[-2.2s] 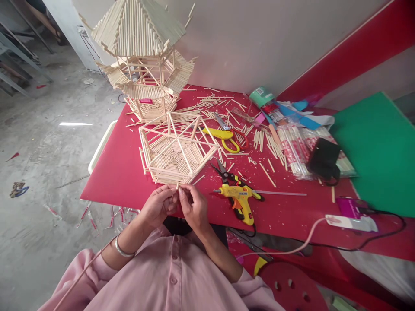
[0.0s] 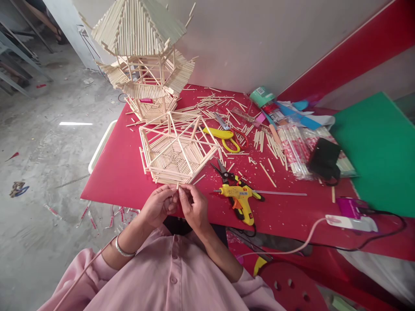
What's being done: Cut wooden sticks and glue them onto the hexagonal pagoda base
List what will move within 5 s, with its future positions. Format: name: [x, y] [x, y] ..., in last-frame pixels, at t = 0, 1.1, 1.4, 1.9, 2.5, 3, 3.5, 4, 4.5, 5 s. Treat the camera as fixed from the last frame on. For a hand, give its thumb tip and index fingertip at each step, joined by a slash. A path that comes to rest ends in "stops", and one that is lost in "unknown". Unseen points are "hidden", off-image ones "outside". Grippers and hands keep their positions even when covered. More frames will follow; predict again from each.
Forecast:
yellow hot glue gun: [239, 197] [239, 197] [239, 197] [239, 197] [239, 197] [239, 197] [239, 197] [239, 197] [238, 194] [266, 210]
short wooden stick piece: [178, 187] [178, 186] [178, 186] [178, 186] [178, 186] [178, 186] [178, 186] [177, 191] [167, 185] [159, 180]
left hand: [179, 188]/[175, 193] [180, 188]/[175, 193] [179, 188]/[176, 193] [179, 188]/[176, 193] [180, 187]/[175, 193] [179, 187]/[175, 193] [179, 188]/[175, 194] [176, 194]/[175, 196] [152, 191]/[156, 192] [159, 183]/[159, 180]
right hand: [181, 189]/[179, 187] [181, 190]/[179, 187] [181, 190]/[179, 187] [181, 190]/[179, 187] [181, 190]/[178, 188] [181, 190]/[179, 187] [181, 190]/[179, 187] [181, 192]/[180, 190] [242, 209]/[248, 200] [240, 221]/[243, 214]

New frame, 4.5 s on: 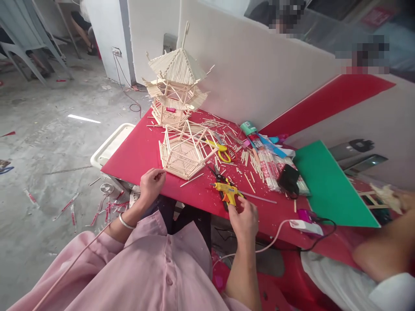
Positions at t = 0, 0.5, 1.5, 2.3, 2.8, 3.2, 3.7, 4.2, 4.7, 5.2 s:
yellow hot glue gun: [228, 191] [247, 200] [179, 188] [196, 195] [209, 199] [215, 200] [216, 189] [221, 192] [223, 193] [233, 192]
short wooden stick piece: [175, 173] [167, 170] [166, 170] hidden hidden hidden hidden hidden hidden hidden
left hand: [163, 173]/[166, 175] [167, 172]/[167, 170] [162, 173]/[165, 173] [159, 178]/[163, 183] [162, 175]/[158, 187] [167, 177]/[159, 189] unknown
right hand: [230, 201]/[234, 197] [229, 207]/[231, 205] [182, 197]/[182, 184] [192, 205]/[190, 205] [206, 209]/[202, 211] [213, 207]/[207, 210] [214, 196]/[210, 201] [220, 199]/[214, 205] [223, 200]/[219, 205] [234, 197]/[233, 196]

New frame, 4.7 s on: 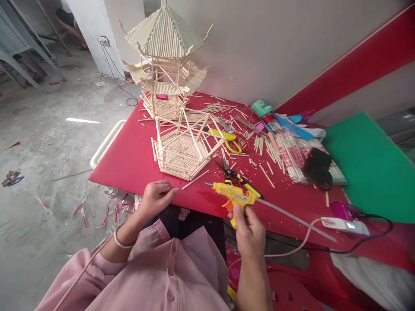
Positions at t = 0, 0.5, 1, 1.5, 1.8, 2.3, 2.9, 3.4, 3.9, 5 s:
yellow hot glue gun: [234, 194] [247, 191] [242, 190] [243, 191] stops
long wooden stick: [196, 180] [196, 180] [195, 179] [196, 185] [202, 201] [185, 194] [184, 182] [183, 180] [181, 184] [171, 196]
left hand: [177, 189]/[165, 203] [179, 188]/[176, 194] [183, 185]/[181, 188] [173, 188]/[177, 192] [176, 195]/[177, 200] [169, 188]/[166, 187] [175, 175]/[170, 184] [173, 173]/[170, 183] [175, 176]/[172, 183] [173, 182]/[174, 186]
right hand: [235, 205]/[230, 208] [249, 198]/[246, 195] [249, 199]/[247, 196] [261, 202]/[258, 197] [216, 203]/[214, 190] [204, 201]/[199, 199] [196, 188]/[195, 184] [194, 185]/[192, 183] [189, 192]/[186, 191] [187, 197]/[180, 199]

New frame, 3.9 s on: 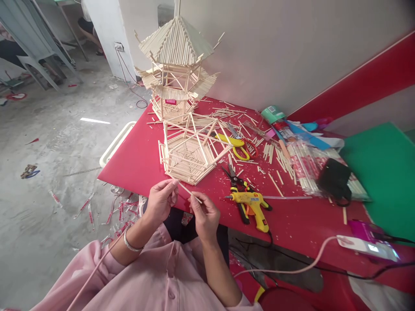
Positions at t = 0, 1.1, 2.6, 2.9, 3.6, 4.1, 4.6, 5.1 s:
yellow hot glue gun: [252, 201] [252, 201] [252, 201] [252, 201] [252, 201] [252, 201] [247, 200] [279, 201]
long wooden stick: [185, 188] [174, 200] [169, 192] [178, 193] [199, 195] [198, 191] [208, 199] [249, 226]
right hand: [192, 197]/[190, 195] [191, 202]/[184, 203] [191, 207]/[184, 207] [233, 203]/[224, 200] [243, 151]/[244, 146] [241, 147]/[238, 138] [270, 203]/[255, 193] [303, 218]/[291, 211]

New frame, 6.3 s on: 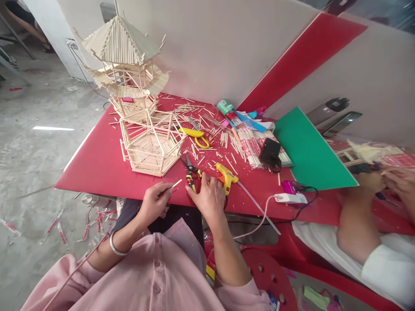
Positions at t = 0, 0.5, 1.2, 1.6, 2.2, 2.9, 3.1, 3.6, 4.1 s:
black and yellow snips: [192, 173] [216, 177] [188, 206] [175, 202] [165, 196] [162, 188] stops
long wooden stick: [172, 187] [145, 186] [134, 180] [132, 179] [121, 182] [127, 183] [128, 179] [123, 181] [130, 180]
left hand: [174, 188]/[176, 190] [149, 184]/[149, 188] [138, 180]/[138, 182] [135, 178]/[136, 178] [132, 171]/[127, 179] [133, 178]/[134, 186] [122, 175]/[130, 188] [130, 181]/[130, 177] [134, 175]/[138, 177]
right hand: [188, 186]/[202, 174] [220, 185]/[197, 179] [192, 228]/[184, 209] [177, 221]/[171, 208] [177, 208]/[172, 187] [164, 201]/[165, 179] [163, 204]/[166, 179] [163, 200]/[166, 178] [164, 200]/[167, 179]

